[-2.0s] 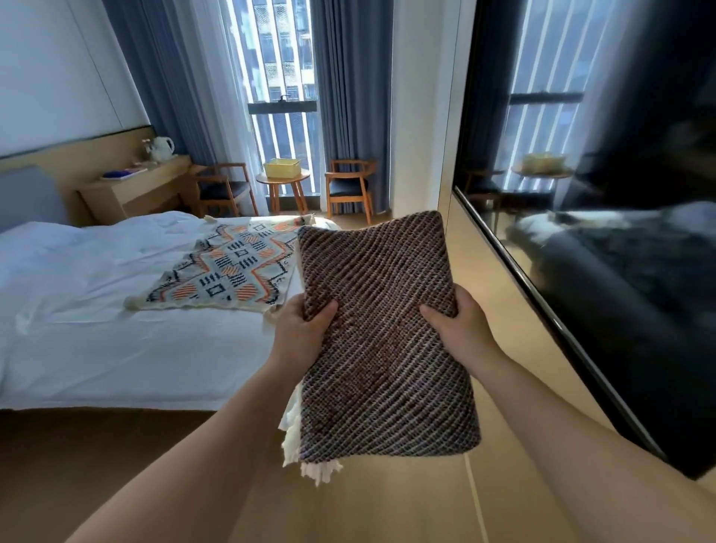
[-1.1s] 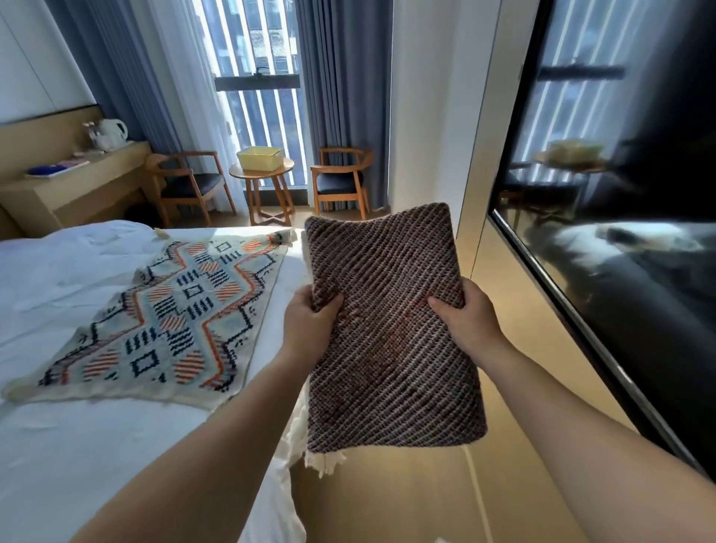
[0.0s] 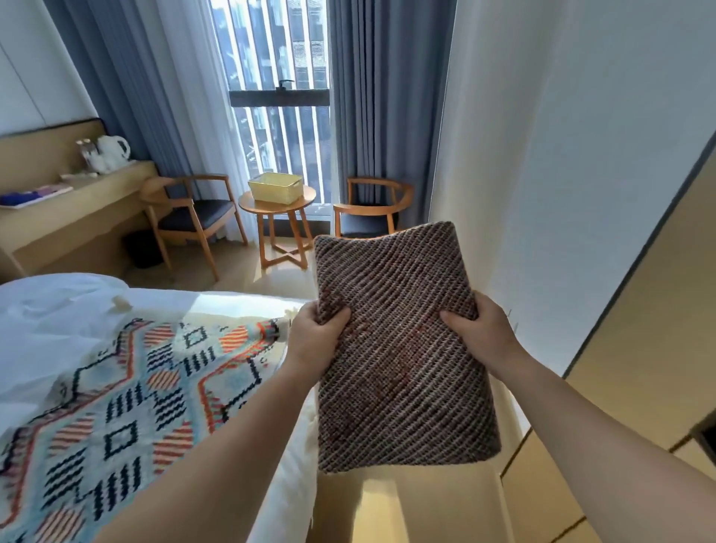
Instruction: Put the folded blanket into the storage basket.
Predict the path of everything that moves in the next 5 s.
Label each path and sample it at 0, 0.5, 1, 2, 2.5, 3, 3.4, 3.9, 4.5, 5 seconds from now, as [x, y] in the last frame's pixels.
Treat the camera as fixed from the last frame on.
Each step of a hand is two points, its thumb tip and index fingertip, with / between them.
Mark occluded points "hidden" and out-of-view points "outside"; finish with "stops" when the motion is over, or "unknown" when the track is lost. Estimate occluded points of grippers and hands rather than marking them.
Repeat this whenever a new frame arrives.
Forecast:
folded gray and rust knit blanket with tassels: [399, 349] [392, 261] [397, 201] [336, 163] [318, 145] [295, 143] [278, 136] [276, 130] [274, 147] [274, 167]
left hand: [349, 309]/[342, 306] [359, 234]/[355, 233] [372, 190]/[367, 189] [318, 157]/[313, 157] [302, 144]/[297, 145] [281, 144]/[277, 144] [265, 134]/[262, 135] [263, 129]/[260, 132] [264, 160]/[262, 164] [266, 180]/[260, 184]
right hand: [440, 312]/[446, 297] [417, 235]/[422, 228] [412, 185]/[413, 181] [345, 154]/[345, 152] [323, 146]/[322, 144] [301, 145]/[300, 142] [286, 134]/[286, 132] [282, 127]/[282, 126] [277, 149]/[276, 148] [276, 171]/[276, 172]

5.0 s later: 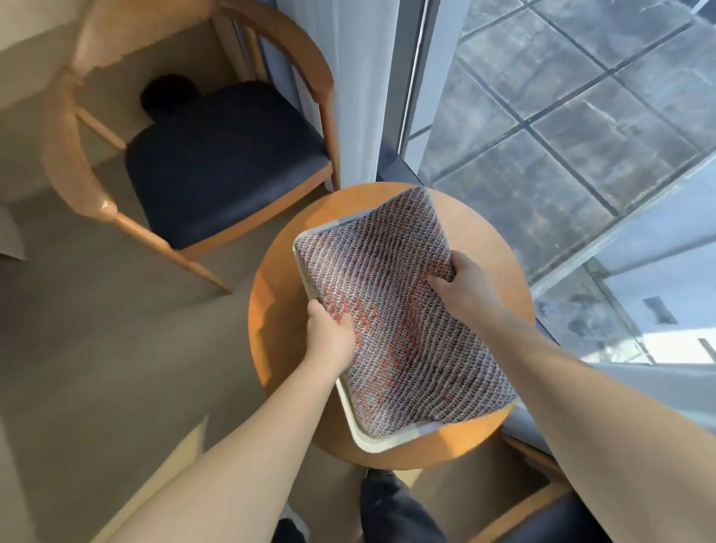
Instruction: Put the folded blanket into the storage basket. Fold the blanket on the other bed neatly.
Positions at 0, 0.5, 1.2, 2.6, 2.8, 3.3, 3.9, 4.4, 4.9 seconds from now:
folded gray and rust knit blanket with tassels: [396, 317] [398, 327] [388, 310] outside outside hidden hidden hidden hidden
left hand: [342, 311]/[318, 301] [383, 306]/[360, 275] [414, 377]/[388, 330] outside outside unknown
right hand: [428, 274]/[434, 259] [394, 274]/[396, 239] [417, 354]/[435, 309] [133, 345]/[136, 310] outside unknown

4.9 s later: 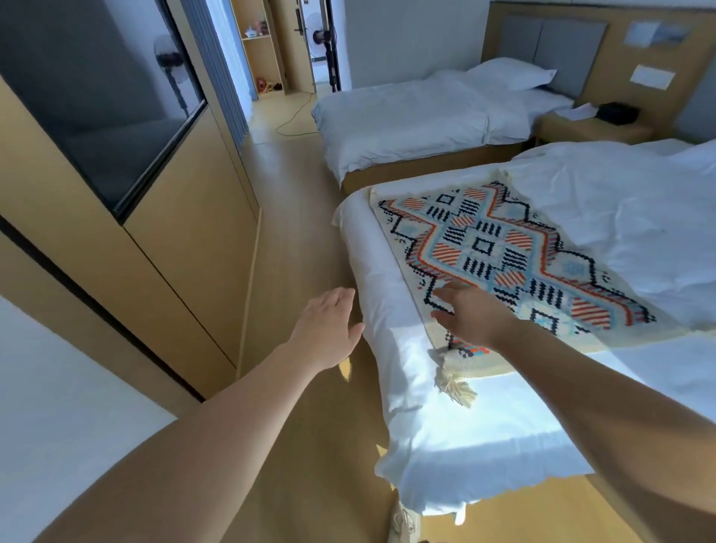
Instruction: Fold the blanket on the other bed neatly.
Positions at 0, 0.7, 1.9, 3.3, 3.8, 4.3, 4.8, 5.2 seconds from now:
geometric patterned knit blanket with tassels: [483, 246] [483, 246] [483, 246] [496, 287] [482, 256] [467, 249] [448, 254] [440, 258]
left hand: [362, 319]/[350, 284] [406, 211]/[408, 192] [523, 241]/[543, 232] [577, 260]/[582, 258] [529, 252]/[527, 256] [475, 257]/[472, 260] [441, 273]/[439, 277] [416, 296]/[422, 299]
right hand: [435, 313]/[437, 299] [460, 224]/[469, 219] [552, 276]/[567, 279] [655, 321]/[651, 319] [609, 322]/[604, 327] [543, 336]/[538, 340] [505, 362]/[499, 366] [447, 380]/[458, 378]

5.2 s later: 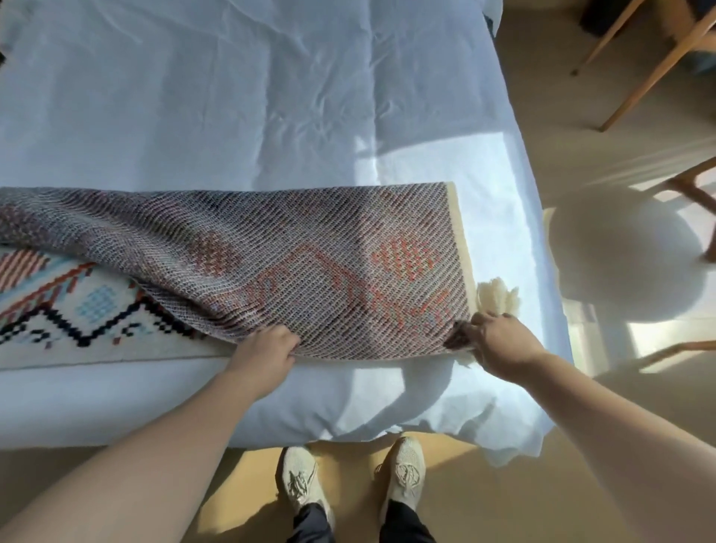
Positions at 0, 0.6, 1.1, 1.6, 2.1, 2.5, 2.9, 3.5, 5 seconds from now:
geometric patterned knit blanket with tassels: [224, 272] [282, 272] [287, 274] [222, 274] [211, 277] [195, 282] [171, 275] [181, 254] [146, 259]
left hand: [299, 349]/[302, 337] [438, 338]/[457, 317] [444, 355]/[449, 312] [331, 339]/[347, 310] [306, 352]/[312, 312] [183, 355]/[172, 315] [47, 346]/[52, 319] [47, 252]/[44, 220] [30, 235]/[38, 231]
right hand: [473, 351]/[463, 330] [541, 338]/[525, 318] [478, 369]/[481, 314] [431, 327]/[411, 300] [393, 358]/[387, 307] [235, 361]/[239, 306] [127, 321]/[126, 305] [134, 232]/[140, 230] [77, 251]/[91, 248]

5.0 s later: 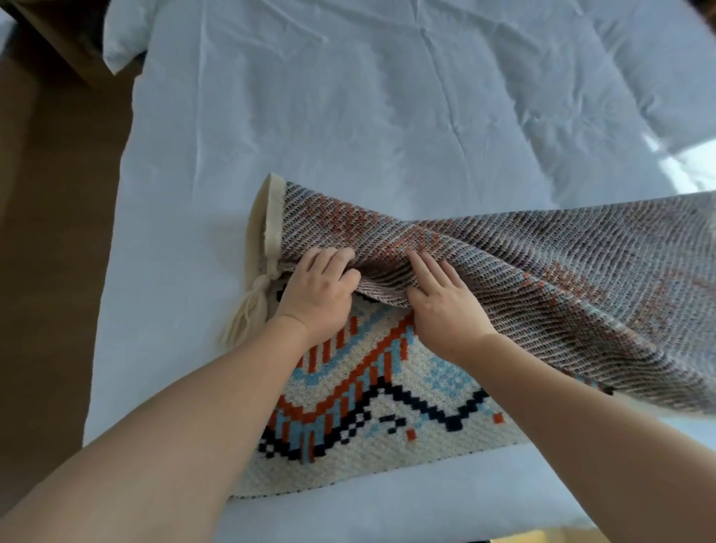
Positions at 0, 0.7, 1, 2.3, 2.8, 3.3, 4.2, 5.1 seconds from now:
geometric patterned knit blanket with tassels: [520, 308] [546, 334] [544, 348] [565, 330] [550, 316] [634, 308] outside outside
left hand: [338, 290]/[344, 284] [244, 483]/[271, 451] [233, 523]/[262, 491] [660, 378]/[623, 326] [709, 357]/[683, 309] outside outside outside
right hand: [417, 306]/[413, 299] [450, 395]/[427, 362] [462, 434]/[434, 391] [710, 396]/[681, 347] outside outside outside outside

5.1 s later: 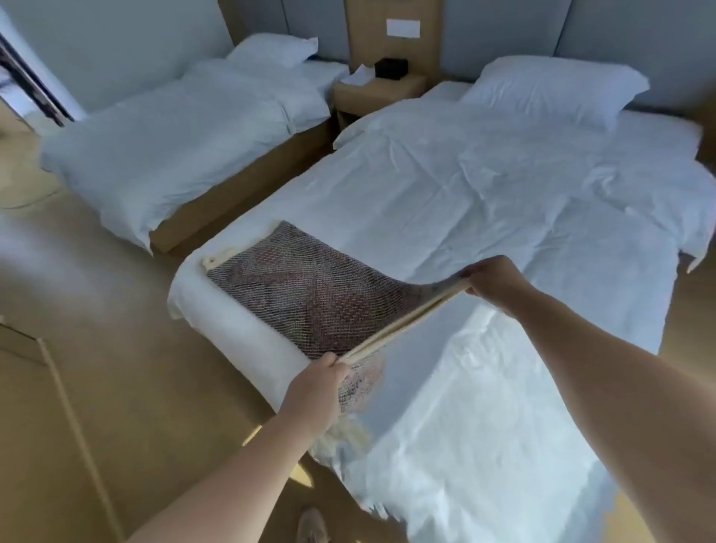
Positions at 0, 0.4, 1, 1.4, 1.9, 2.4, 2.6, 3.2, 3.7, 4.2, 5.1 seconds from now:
geometric patterned knit blanket with tassels: [341, 313] [278, 288] [267, 267] [268, 252] [259, 255] [261, 268] [265, 275] [285, 276] stops
left hand: [331, 382]/[352, 366] [247, 321]/[266, 302] [210, 283]/[227, 267] [197, 262]/[213, 246] [193, 256]/[211, 245] [209, 268]/[225, 257] [213, 272]/[229, 262] [260, 270]/[267, 261] [298, 284]/[306, 271] [301, 297]/[309, 281] [328, 341]/[344, 320]
right hand: [471, 284]/[460, 288] [394, 221]/[390, 232] [332, 185]/[330, 196] [305, 171]/[307, 182] [287, 190]/[285, 195] [287, 213]/[286, 214] [289, 221]/[289, 222] [279, 243]/[297, 233] [349, 270]/[373, 264] [314, 313]/[340, 311] [359, 276]/[363, 262]

